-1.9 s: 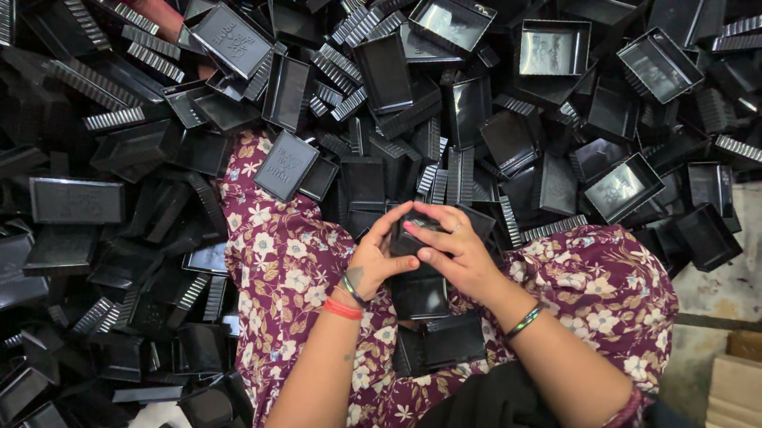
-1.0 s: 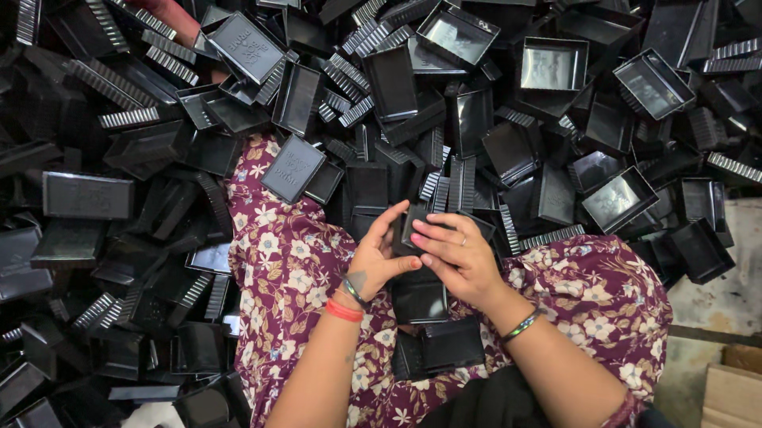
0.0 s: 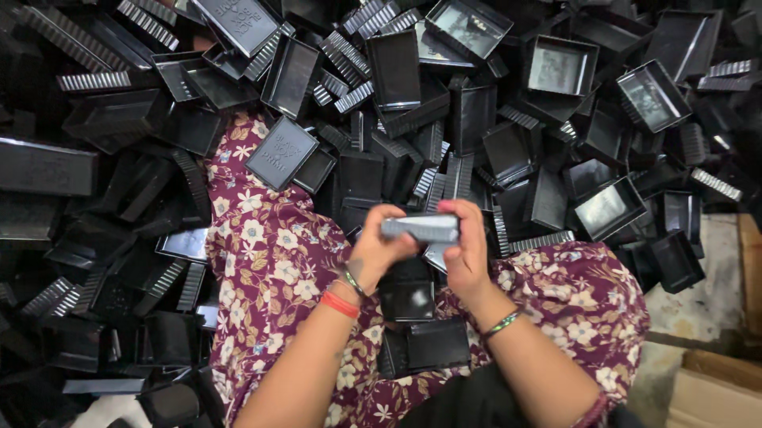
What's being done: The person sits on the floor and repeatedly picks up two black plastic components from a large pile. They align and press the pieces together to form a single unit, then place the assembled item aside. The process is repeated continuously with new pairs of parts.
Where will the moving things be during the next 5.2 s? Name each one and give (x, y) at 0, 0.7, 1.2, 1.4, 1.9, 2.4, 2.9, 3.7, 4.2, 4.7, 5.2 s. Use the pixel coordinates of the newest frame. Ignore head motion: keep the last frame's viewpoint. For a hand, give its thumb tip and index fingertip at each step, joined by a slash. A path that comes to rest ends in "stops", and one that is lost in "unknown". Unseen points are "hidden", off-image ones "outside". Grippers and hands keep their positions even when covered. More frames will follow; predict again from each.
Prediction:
black plastic case with ribbed side: (420, 227) (448, 273) (453, 273) (436, 252) hidden hidden hidden hidden hidden hidden hidden
flat black plastic lid: hidden hidden hidden hidden (426, 245) (431, 244) (463, 236) hidden hidden hidden hidden
black plastic tray with ribbed side: hidden hidden hidden hidden hidden hidden hidden (500, 215) (552, 216) (473, 195) (428, 216)
left hand: (416, 238)/(403, 208) (451, 299)/(447, 253) (459, 296)/(452, 255) (434, 253)/(420, 232) (411, 235)/(404, 220) (412, 266)/(414, 239) (392, 199)/(387, 192) (398, 231)/(373, 183) (389, 235)/(403, 209) (408, 238)/(410, 215) (419, 246)/(394, 194)
right hand: (453, 248)/(444, 206) (485, 220)/(466, 242) (476, 224)/(465, 245) (452, 238)/(450, 216) outside (442, 250)/(433, 252) (456, 176)/(484, 151) (501, 212)/(501, 200) (524, 222)/(572, 206) (471, 216)/(482, 187) (430, 237)/(432, 200)

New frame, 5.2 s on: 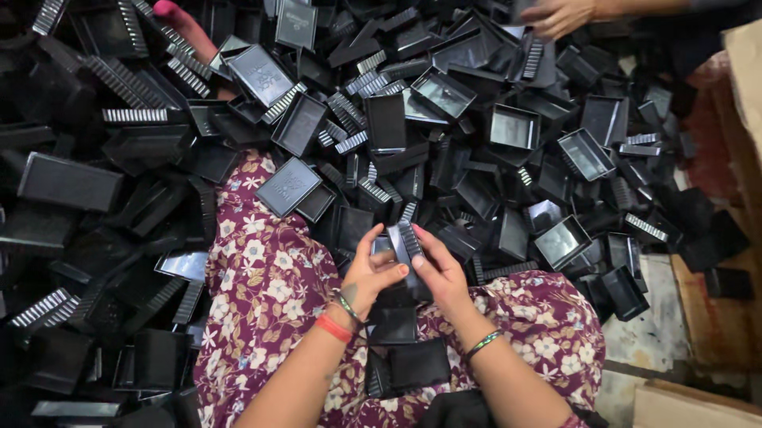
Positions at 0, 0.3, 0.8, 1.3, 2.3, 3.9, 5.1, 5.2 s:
black plastic tray with ribbed side: (411, 244) (402, 256) (496, 213) hidden hidden hidden hidden hidden
left hand: (403, 271)/(381, 226) (407, 267)/(385, 228) (371, 228)/(365, 226) (380, 245)/(374, 242) (392, 253)/(388, 229) (381, 281)/(361, 276) (420, 279)/(397, 243) (422, 278)/(393, 242)
right hand: (413, 261)/(414, 229) (405, 280)/(402, 238) (508, 247)/(498, 242) (552, 282)/(552, 270) (426, 248)/(427, 218) outside (442, 259)/(432, 244) (434, 266)/(425, 244)

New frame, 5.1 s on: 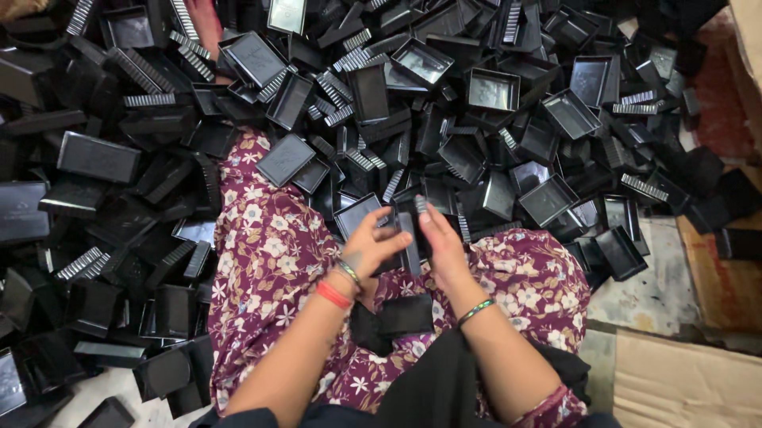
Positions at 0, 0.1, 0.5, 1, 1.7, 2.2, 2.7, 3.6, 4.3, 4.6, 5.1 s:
black plastic tray with ribbed side: (414, 228) (406, 225) (387, 218) (385, 225) hidden hidden hidden hidden hidden hidden hidden
black plastic tray with ribbed side: hidden hidden hidden hidden hidden (412, 217) (442, 200) (475, 195) (468, 192) (487, 180) (375, 227)
left hand: (404, 237)/(387, 207) (407, 237)/(383, 207) (380, 217)/(359, 206) (368, 214)/(368, 208) (400, 262)/(393, 243) (387, 223)/(394, 218) (383, 251)/(361, 208) (342, 191)/(334, 174) (405, 237)/(408, 221) (387, 198)/(375, 173) (301, 77)/(271, 50)
right hand: (426, 218)/(418, 206) (417, 223)/(411, 205) (389, 260)/(397, 209) (400, 248)/(406, 220) (751, 282)/outside (401, 239)/(427, 193) (460, 201)/(437, 198) (497, 196)/(468, 187) (492, 193)/(468, 179) (509, 197)/(466, 151) (387, 240)/(370, 223)

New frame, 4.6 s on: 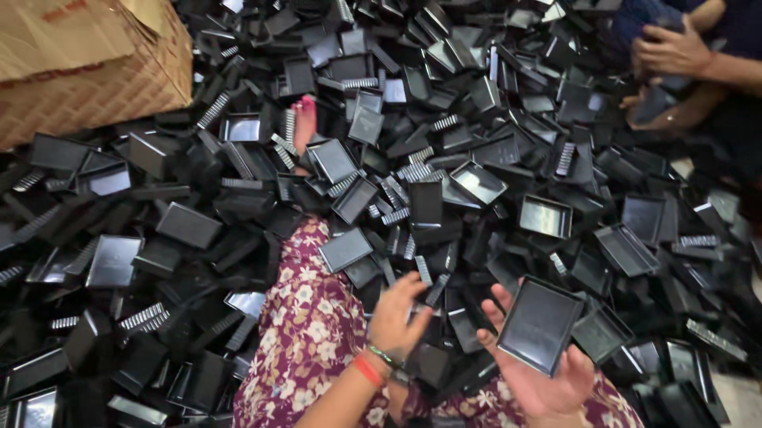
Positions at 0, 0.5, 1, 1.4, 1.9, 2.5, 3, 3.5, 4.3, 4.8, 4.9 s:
black plastic tray with ribbed side: (539, 325) (410, 333) (404, 331) (404, 325) (409, 324) (439, 313) (467, 302) (464, 312) (469, 303) (464, 311) (458, 309)
shallow black plastic lid: hidden hidden (353, 153) (353, 173) (372, 233) hidden hidden hidden hidden hidden hidden
left hand: (428, 310)/(420, 283) (364, 182)/(344, 158) (359, 154)/(366, 141) (348, 186)/(358, 181) (361, 213)/(359, 206) (416, 305)/(417, 302) (440, 357)/(442, 352) (431, 360)/(431, 340) (323, 240)/(316, 234) (264, 206)/(246, 191) (257, 206)/(236, 194)
right hand: (564, 351)/(518, 286) (421, 352)/(405, 326) (418, 348)/(404, 321) (417, 344)/(405, 316) (419, 346)/(403, 318) (459, 371)/(440, 376) (475, 301)/(453, 292) (469, 306)/(449, 295) (475, 303)/(455, 288) (475, 307)/(454, 291) (472, 307)/(449, 291)

